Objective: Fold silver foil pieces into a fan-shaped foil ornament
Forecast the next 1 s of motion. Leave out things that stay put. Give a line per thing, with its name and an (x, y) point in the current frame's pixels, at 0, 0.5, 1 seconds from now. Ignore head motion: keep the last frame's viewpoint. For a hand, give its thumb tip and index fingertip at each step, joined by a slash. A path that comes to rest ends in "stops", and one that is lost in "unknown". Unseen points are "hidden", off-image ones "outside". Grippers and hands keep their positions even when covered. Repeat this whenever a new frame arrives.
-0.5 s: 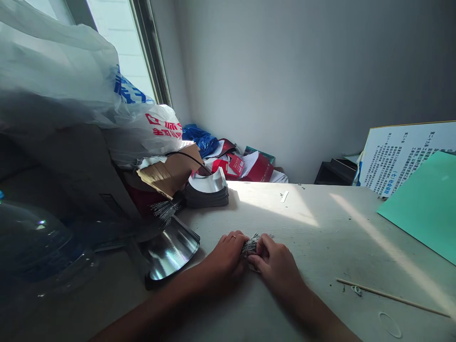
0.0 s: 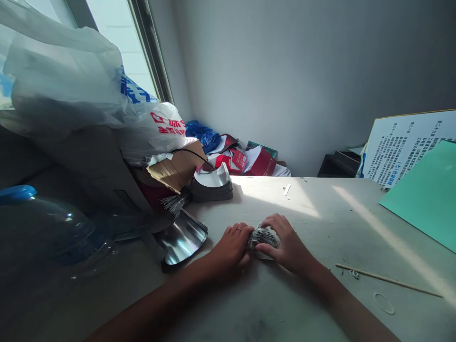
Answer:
right hand: (257, 246)/(262, 234) (260, 244)/(261, 237) (259, 257)/(254, 232)

